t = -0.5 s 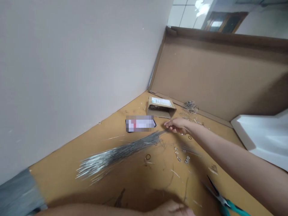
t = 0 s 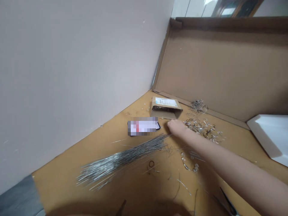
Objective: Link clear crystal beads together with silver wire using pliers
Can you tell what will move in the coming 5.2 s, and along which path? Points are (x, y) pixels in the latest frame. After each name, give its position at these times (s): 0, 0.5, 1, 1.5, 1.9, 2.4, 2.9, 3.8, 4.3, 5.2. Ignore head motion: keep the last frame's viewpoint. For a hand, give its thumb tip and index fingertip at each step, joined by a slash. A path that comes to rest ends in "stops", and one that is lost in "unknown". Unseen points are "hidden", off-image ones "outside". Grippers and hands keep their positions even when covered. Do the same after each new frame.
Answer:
single clear crystal bead: hidden (184, 127) outside outside outside outside outside outside outside hidden
right hand: (166, 128)/(166, 124) (186, 133)/(185, 135) outside outside outside outside outside outside outside outside

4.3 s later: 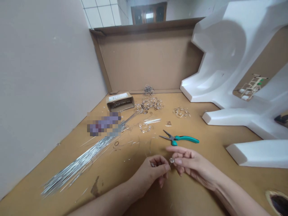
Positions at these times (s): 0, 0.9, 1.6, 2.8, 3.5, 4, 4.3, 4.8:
silver wire strung with clear crystal beads: (160, 168) (167, 159) (166, 159) (158, 166) (160, 164) (152, 158) (150, 156) (149, 155)
left hand: (172, 166)/(167, 170) (151, 142)/(157, 146) (153, 143)/(157, 148) (149, 141)/(155, 148) (163, 155)/(166, 159) (162, 156)/(164, 156) stops
right hand: (176, 160)/(168, 150) (178, 147)/(176, 149) (179, 145)/(177, 146) (172, 156)/(172, 154) (170, 155)/(169, 153) (181, 151)/(179, 136) (185, 155)/(180, 137) (187, 152)/(184, 146)

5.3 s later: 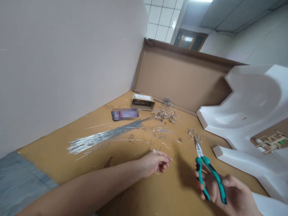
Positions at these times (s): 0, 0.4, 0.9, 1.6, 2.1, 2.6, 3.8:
silver wire strung with clear crystal beads: (158, 156) (158, 155) (158, 155) (158, 155) (159, 155) (162, 157) (162, 179)
teal-handled needle-nose pliers: (201, 159) (210, 162) (203, 173) (202, 176) (205, 191) (212, 192) (208, 168)
left hand: (169, 161)/(172, 161) (169, 162)/(171, 162) (168, 160)/(171, 161) (169, 160)/(171, 161) (172, 164)/(174, 165) (175, 165)/(176, 165) (169, 154)/(169, 159)
right hand: (222, 179)/(203, 166) (214, 173)/(204, 171) (211, 185)/(206, 178) (209, 189)/(205, 185) (212, 206)/(204, 209) (223, 199)/(215, 210) (216, 176)/(207, 159)

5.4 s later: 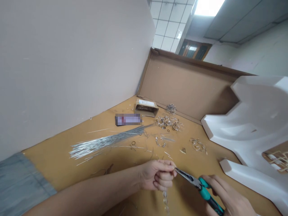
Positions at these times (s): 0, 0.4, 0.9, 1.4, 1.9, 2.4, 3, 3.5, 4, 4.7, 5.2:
silver wire strung with clear crystal beads: (165, 197) (171, 191) (173, 189) (175, 182) (175, 176) (178, 181) (178, 180) (178, 184) (179, 185) (181, 195) (182, 187)
teal-handled needle-nose pliers: (202, 187) (190, 182) (185, 180) (184, 176) stops
left hand: (173, 168)/(173, 174) (170, 158)/(171, 163) (171, 158)/(171, 162) (168, 154)/(168, 158) (169, 153)/(168, 159) (179, 170)/(177, 179) (180, 172)/(176, 180) (180, 170)/(174, 179) (181, 174)/(175, 183) (177, 174)/(175, 181) (179, 167)/(176, 172)
right hand: (212, 197)/(202, 179) (193, 190)/(192, 183) (186, 189)/(185, 174) (191, 186)/(185, 186) (191, 174)/(185, 168) (184, 178)/(181, 185) (187, 177)/(185, 187) (187, 179)/(183, 188) (185, 180)/(182, 185) (188, 178)/(184, 186) (191, 176)/(187, 183)

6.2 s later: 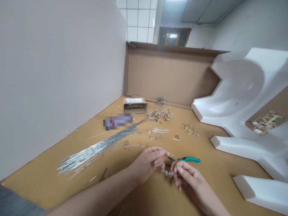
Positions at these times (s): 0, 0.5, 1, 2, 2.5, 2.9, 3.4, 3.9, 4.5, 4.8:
silver wire strung with clear crystal beads: (167, 173) (160, 176) (159, 176) (157, 172) (158, 181) (155, 188) (156, 192) (155, 191) (155, 194) (157, 187)
teal-handled needle-nose pliers: (178, 161) (180, 164) (187, 162) (198, 169) (200, 178) (202, 186) (201, 188) (200, 188) (199, 188) (199, 185)
left hand: (165, 152)/(170, 156) (166, 153)/(168, 160) (163, 151)/(165, 156) (165, 152)/(166, 158) (166, 159)/(167, 165) (166, 164)/(167, 171) (166, 166)/(167, 174) (166, 165)/(166, 173) (166, 167)/(166, 174) (166, 162)/(166, 169)
right hand: (177, 166)/(173, 173) (191, 178)/(188, 156) (195, 170)/(189, 165) (210, 181)/(200, 173) unknown

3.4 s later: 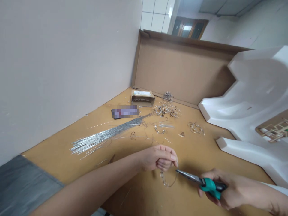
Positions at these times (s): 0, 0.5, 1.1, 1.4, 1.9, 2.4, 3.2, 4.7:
silver wire strung with clear crystal beads: (164, 180) (164, 180) (163, 182) (165, 176) (171, 165) (174, 168) (176, 168) (169, 159)
teal-handled needle-nose pliers: (206, 183) (204, 183) (203, 183) (203, 180) (193, 160) (191, 159) (194, 158) (194, 158)
left hand: (176, 159)/(176, 166) (176, 158)/(175, 165) (175, 160)/(175, 166) (176, 155)/(175, 161) (171, 146)/(171, 149) (173, 147)/(172, 151) (174, 147)/(175, 152) (170, 142)/(169, 149)

